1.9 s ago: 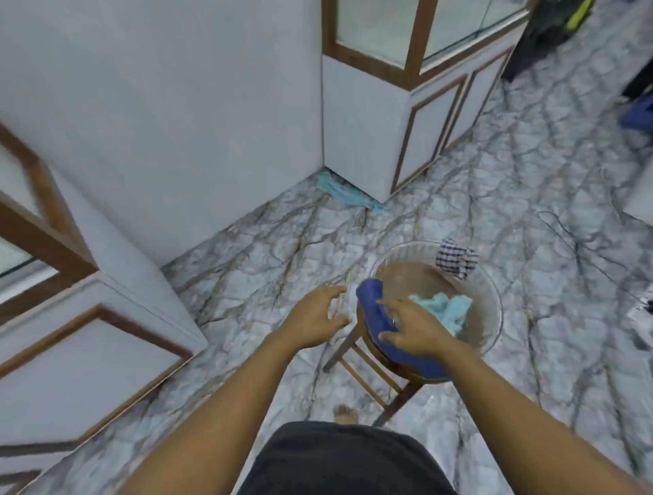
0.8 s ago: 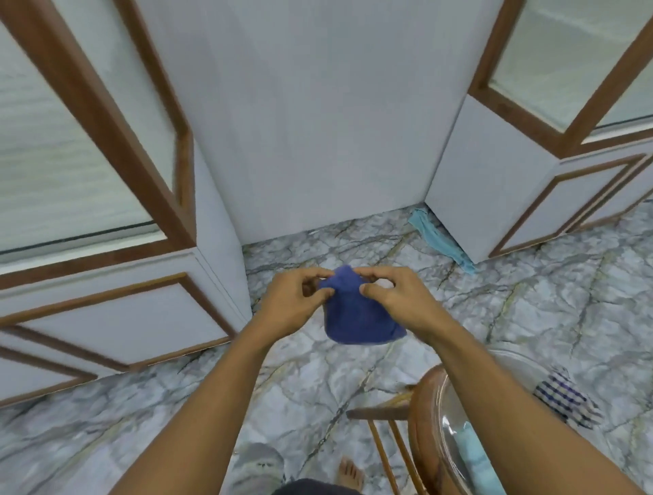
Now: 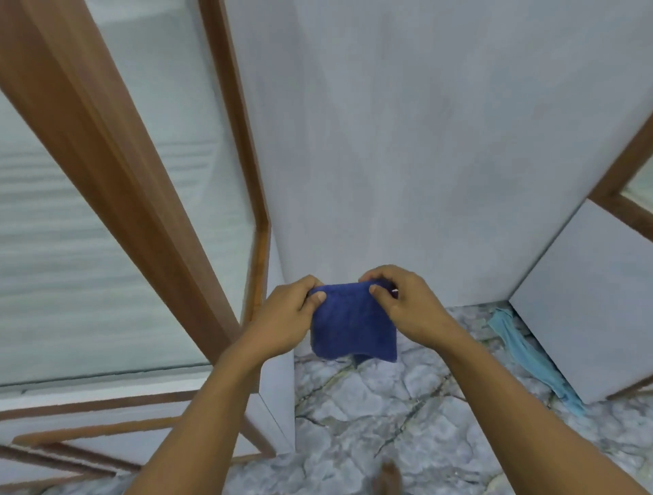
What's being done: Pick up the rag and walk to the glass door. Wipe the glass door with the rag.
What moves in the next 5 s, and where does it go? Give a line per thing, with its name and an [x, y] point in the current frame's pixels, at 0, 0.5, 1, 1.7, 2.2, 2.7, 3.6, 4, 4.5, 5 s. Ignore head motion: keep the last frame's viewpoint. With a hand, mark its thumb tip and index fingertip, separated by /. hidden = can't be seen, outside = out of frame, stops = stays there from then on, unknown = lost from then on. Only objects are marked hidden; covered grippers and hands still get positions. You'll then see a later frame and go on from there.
dark blue rag: [353, 322] [307, 166] outside outside outside outside [160, 35] [160, 108] [180, 146] outside
left hand: [321, 290]/[327, 300] [279, 161]/[292, 147] outside outside outside outside [91, 74]/outside [113, 134]/[77, 56] [143, 155]/[93, 94] outside
right hand: [373, 285]/[360, 283] [309, 137]/[305, 132] outside outside outside outside [149, 59]/outside [148, 135]/[113, 61] [179, 182]/[146, 129] outside

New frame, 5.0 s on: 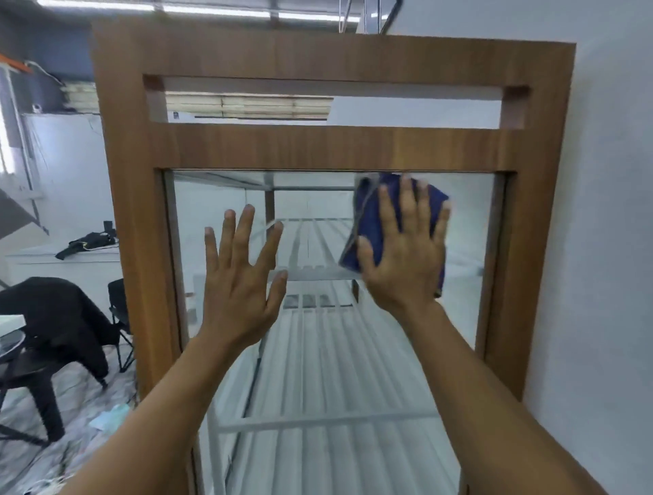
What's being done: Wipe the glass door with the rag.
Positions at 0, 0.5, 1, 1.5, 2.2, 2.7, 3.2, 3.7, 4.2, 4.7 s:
dark blue rag: [398, 231] [376, 248] [343, 339] [350, 364] [411, 243] [444, 352] [399, 476] outside outside [384, 480]
left hand: [281, 263]/[271, 217] [286, 261]/[272, 216] [275, 335]/[267, 296] [274, 374]/[261, 332] [259, 300]/[247, 257] [232, 408]/[222, 368] [311, 490]/[301, 452] outside/[290, 491] outside outside/[281, 483]
right hand: [363, 230]/[388, 183] [339, 256]/[355, 206] [310, 349]/[314, 307] [319, 379]/[318, 336] [380, 237]/[415, 203] [419, 350]/[452, 321] [369, 472]/[391, 439] outside outside [354, 487]/[361, 451]

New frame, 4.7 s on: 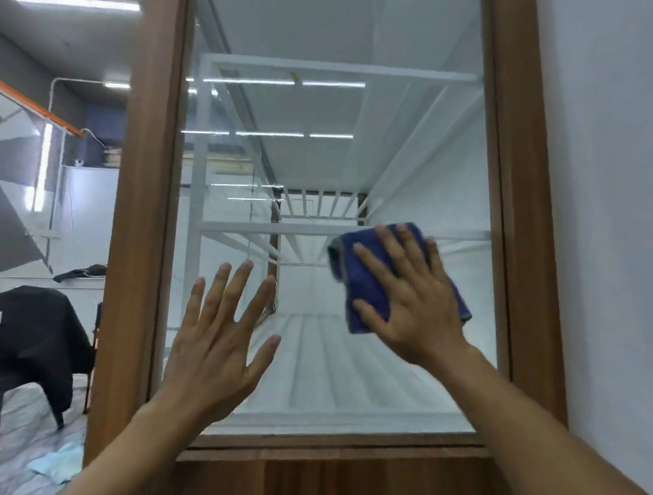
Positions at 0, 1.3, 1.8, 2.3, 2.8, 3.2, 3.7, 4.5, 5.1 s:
dark blue rag: [396, 278] [295, 147] [250, 249] [341, 281] [303, 373] [292, 396] [320, 323] outside outside
left hand: [273, 336]/[266, 276] [177, 244]/[165, 187] [172, 261]/[172, 205] [167, 341]/[161, 281] [163, 392]/[156, 330] [182, 410]/[175, 349] [238, 356]/[243, 303] outside outside
right hand: [359, 295]/[366, 240] [250, 142]/[288, 102] [205, 273]/[209, 214] [307, 282]/[341, 240] [261, 392]/[285, 328] [258, 424]/[270, 358] [281, 351]/[287, 285] outside outside

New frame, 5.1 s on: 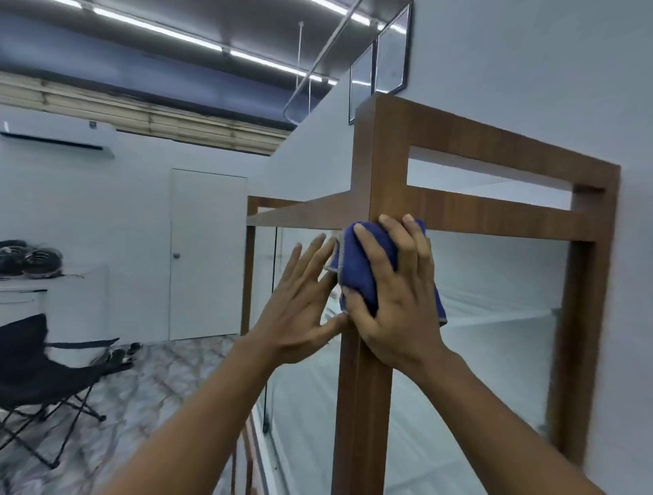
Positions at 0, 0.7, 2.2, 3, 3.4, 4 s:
dark blue rag: [386, 270] [368, 278] [317, 275] [311, 332] [313, 348] [319, 321]
left hand: [357, 304]/[349, 239] [338, 300]/[348, 244] [307, 270]/[308, 242] [304, 273]/[303, 245] [306, 326]/[308, 299] [296, 308]/[302, 280]
right hand: [346, 283]/[365, 224] [347, 281]/[364, 231] [313, 281]/[312, 251] [305, 336]/[309, 307] [307, 345]/[314, 320] [319, 317]/[328, 289]

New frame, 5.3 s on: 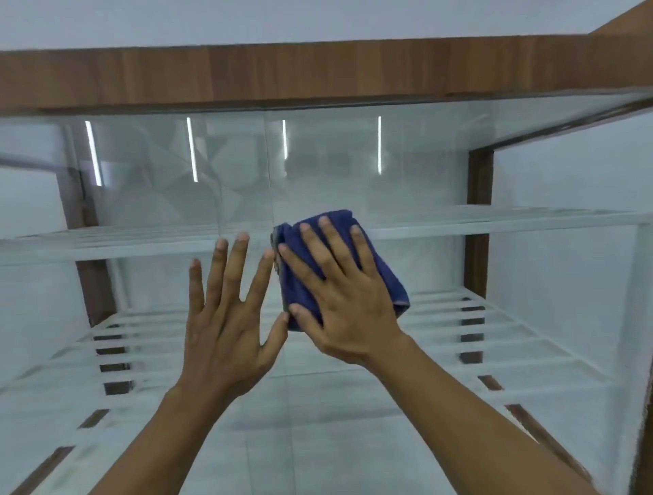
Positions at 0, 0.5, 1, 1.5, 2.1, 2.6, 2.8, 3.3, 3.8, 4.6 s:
dark blue rag: [337, 270] [352, 350] [463, 300] [593, 342] [575, 440] outside outside outside [561, 490] outside
left hand: [284, 306]/[262, 247] [281, 373]/[266, 323] [367, 353]/[353, 300] [485, 367]/[477, 316] [466, 473]/[461, 428] outside/[440, 479] outside/[463, 489] outside/[496, 487] outside/[356, 464] outside
right hand: [292, 297]/[287, 241] [324, 366]/[318, 323] [427, 315]/[434, 268] [551, 350]/[567, 307] [534, 441]/[561, 403] outside/[459, 485] outside/[576, 479] outside [520, 478]/[548, 438] outside

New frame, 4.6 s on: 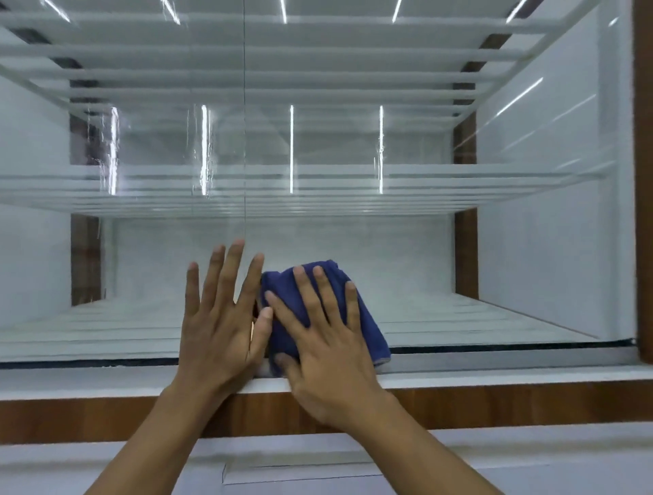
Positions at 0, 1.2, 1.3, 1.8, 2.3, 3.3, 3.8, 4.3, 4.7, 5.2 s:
dark blue rag: [319, 316] [499, 66] [475, 39] outside outside outside outside outside [165, 56] [118, 196]
left hand: [264, 303]/[255, 253] [303, 90]/[303, 49] [307, 57]/[306, 14] outside outside outside outside outside outside outside
right hand: [283, 347]/[280, 283] [442, 81]/[480, 32] [413, 52]/[459, 2] outside outside outside outside outside [115, 46]/[180, 13] [70, 195]/[121, 147]

